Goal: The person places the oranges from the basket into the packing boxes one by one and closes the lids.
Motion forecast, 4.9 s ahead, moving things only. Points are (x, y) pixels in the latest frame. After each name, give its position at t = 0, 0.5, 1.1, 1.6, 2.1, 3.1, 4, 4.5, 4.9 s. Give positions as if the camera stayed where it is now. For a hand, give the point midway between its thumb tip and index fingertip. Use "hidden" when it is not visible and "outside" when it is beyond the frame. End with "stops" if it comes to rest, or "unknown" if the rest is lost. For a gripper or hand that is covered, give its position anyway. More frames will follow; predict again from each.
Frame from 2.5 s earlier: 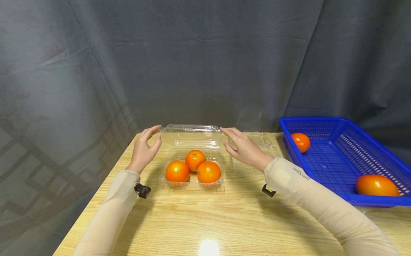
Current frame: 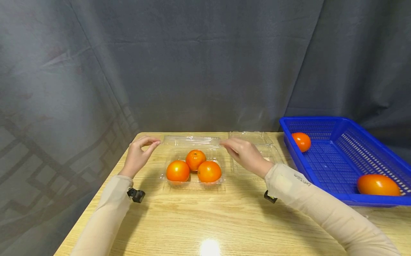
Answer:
left hand: (160, 143) (160, 149) (159, 154) (160, 160) (160, 164) unknown
right hand: (224, 146) (225, 150) (225, 155) (225, 160) (225, 164) (226, 175) (226, 180) (225, 184) (224, 185)

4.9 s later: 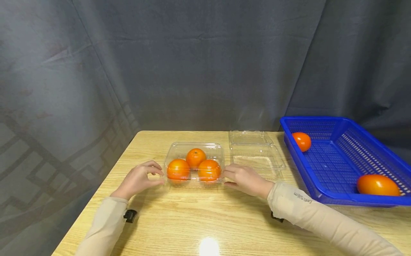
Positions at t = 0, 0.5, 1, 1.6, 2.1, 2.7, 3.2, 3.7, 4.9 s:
left hand: (164, 182) (165, 183) (165, 181) (165, 181) (164, 181) (162, 180) (162, 179) (162, 180) (179, 170)

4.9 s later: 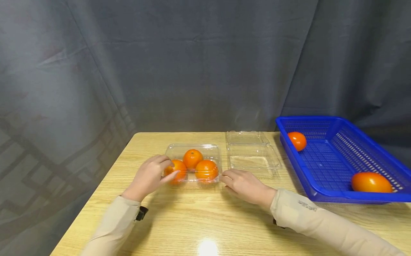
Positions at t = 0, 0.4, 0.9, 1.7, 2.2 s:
left hand: (176, 171) (208, 167) (234, 172) (240, 179) (241, 180)
right hand: (226, 184) (237, 181) (261, 167) (293, 143) (302, 136)

